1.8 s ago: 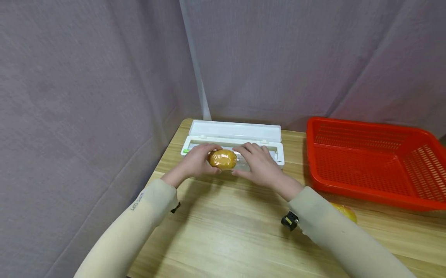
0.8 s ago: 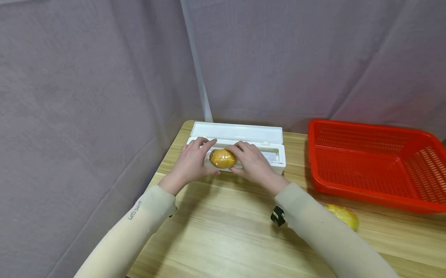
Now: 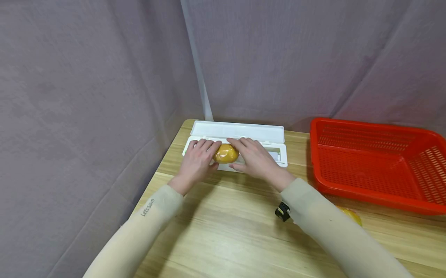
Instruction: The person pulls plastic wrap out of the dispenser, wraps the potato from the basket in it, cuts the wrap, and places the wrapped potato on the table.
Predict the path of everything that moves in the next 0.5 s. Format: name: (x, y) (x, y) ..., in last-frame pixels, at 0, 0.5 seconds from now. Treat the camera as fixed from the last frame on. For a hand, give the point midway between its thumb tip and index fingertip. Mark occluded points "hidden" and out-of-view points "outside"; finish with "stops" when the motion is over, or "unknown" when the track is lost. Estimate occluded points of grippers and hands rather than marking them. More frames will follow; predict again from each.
golden-brown potato: (226, 154) (225, 143)
left hand: (226, 152) (226, 143)
right hand: (236, 153) (238, 143)

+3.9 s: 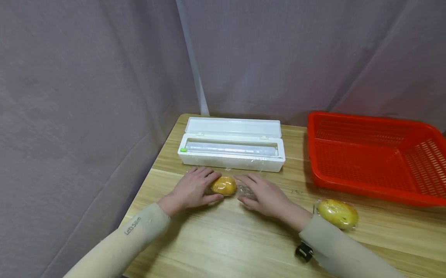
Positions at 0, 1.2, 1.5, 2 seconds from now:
left hand: (229, 185) (229, 180) (226, 177) (200, 152)

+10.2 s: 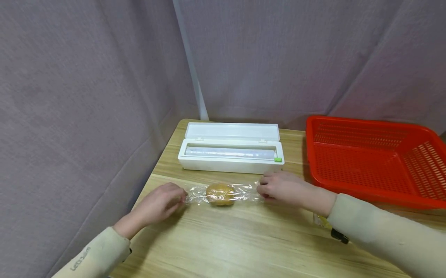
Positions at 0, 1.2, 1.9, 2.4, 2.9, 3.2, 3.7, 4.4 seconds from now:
golden-brown potato: (220, 194) (222, 192) (224, 193) (224, 191) (226, 190) (231, 193) (240, 200) (245, 204)
clear plastic wrap sheet: (222, 193) (221, 191) (225, 193) (226, 190) (229, 190) (235, 191) (241, 202) (244, 206)
left hand: (191, 201) (200, 193) (225, 187) (226, 186) (231, 189) (237, 193) (247, 203) (253, 206)
right hand: (274, 194) (248, 190) (244, 199) (247, 200) (250, 202) (260, 196) (277, 192) (272, 182)

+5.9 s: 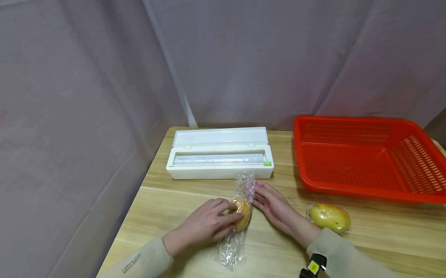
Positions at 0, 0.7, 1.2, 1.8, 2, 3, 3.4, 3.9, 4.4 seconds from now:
golden-brown potato: (240, 214) (239, 213) (238, 213) (239, 214) (239, 213) (238, 215) (237, 219) (232, 222) (232, 222)
clear plastic wrap sheet: (238, 217) (234, 220) (233, 223) (232, 223) (232, 223) (235, 217) stops
left hand: (247, 220) (243, 217) (238, 218) (238, 218) (238, 218) (237, 216) (234, 209) (238, 217) (237, 217)
right hand: (260, 183) (250, 192) (247, 208) (247, 212) (245, 206) (244, 208) (254, 208) (253, 217) (256, 200)

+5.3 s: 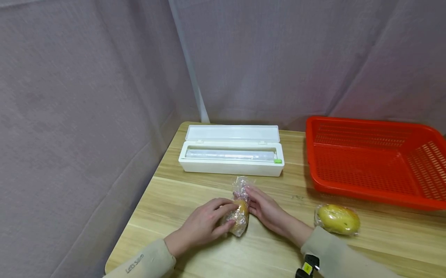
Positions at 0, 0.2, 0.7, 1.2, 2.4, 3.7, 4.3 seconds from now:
right hand: (254, 186) (252, 187) (249, 191) (249, 200) (248, 216) (252, 209) (252, 209)

